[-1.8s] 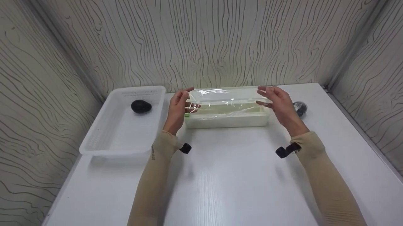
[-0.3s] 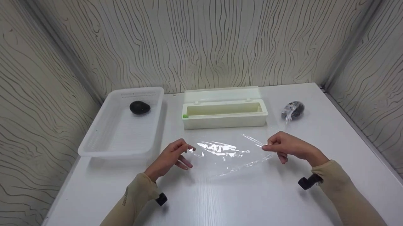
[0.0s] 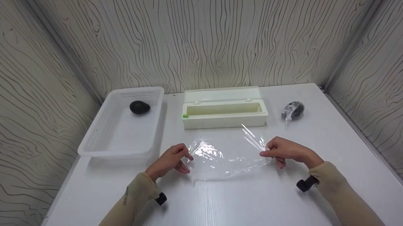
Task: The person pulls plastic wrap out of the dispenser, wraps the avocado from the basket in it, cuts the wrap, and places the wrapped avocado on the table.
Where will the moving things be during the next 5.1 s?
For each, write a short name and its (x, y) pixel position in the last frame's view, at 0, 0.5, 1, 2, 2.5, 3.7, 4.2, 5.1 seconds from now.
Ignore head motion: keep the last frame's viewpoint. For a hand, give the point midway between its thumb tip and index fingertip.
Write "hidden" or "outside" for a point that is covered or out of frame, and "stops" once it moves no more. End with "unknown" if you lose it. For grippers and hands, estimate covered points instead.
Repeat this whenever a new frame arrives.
clear plastic wrap sheet: (227, 152) (226, 148) (226, 149) (226, 148) (225, 145) (224, 129) (225, 122) (230, 144)
left hand: (193, 160) (193, 162) (194, 162) (199, 130) (200, 125) (197, 110) (196, 112) (202, 142)
right hand: (273, 161) (270, 165) (269, 166) (261, 126) (258, 125) (262, 106) (263, 106) (264, 131)

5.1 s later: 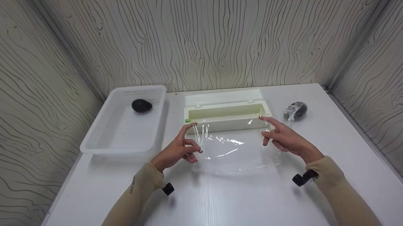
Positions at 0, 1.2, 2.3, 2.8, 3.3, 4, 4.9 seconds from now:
white plastic wrap dispenser: (226, 114) (226, 114) (226, 112) (225, 109) stops
clear plastic wrap sheet: (231, 144) (233, 156) (228, 150) stops
left hand: (204, 141) (204, 189) (194, 130) (191, 126) stops
right hand: (266, 131) (277, 182) (273, 123) (270, 121) stops

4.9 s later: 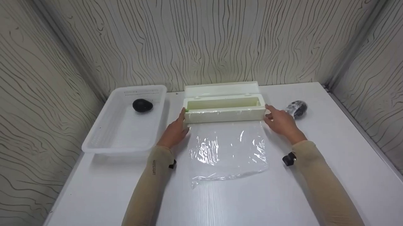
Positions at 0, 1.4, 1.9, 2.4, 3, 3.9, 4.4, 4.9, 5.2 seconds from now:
clear plastic wrap sheet: (227, 147) (227, 143) (226, 131) (226, 123) (227, 130) (226, 137) (228, 142) (227, 144) (229, 145)
left hand: (191, 123) (200, 121) (199, 112) (197, 106) (196, 119) (202, 154) (203, 162) (203, 160) (204, 170)
right hand: (270, 117) (261, 115) (261, 108) (263, 102) (265, 113) (265, 150) (266, 151) (260, 161) (262, 163)

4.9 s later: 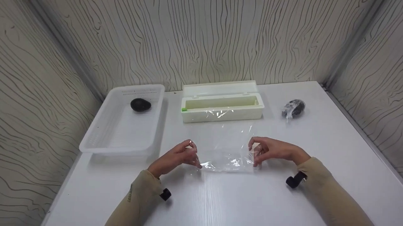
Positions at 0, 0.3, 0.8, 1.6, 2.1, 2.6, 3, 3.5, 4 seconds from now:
clear plastic wrap sheet: (225, 143) (227, 144) (227, 145) (228, 150) stops
left hand: (202, 159) (202, 169) (207, 179) (199, 187) (194, 188) (192, 187) (191, 187) (193, 168) (184, 138)
right hand: (258, 160) (260, 162) (261, 176) (270, 179) (273, 183) (274, 183) (274, 178) (271, 143) (269, 110)

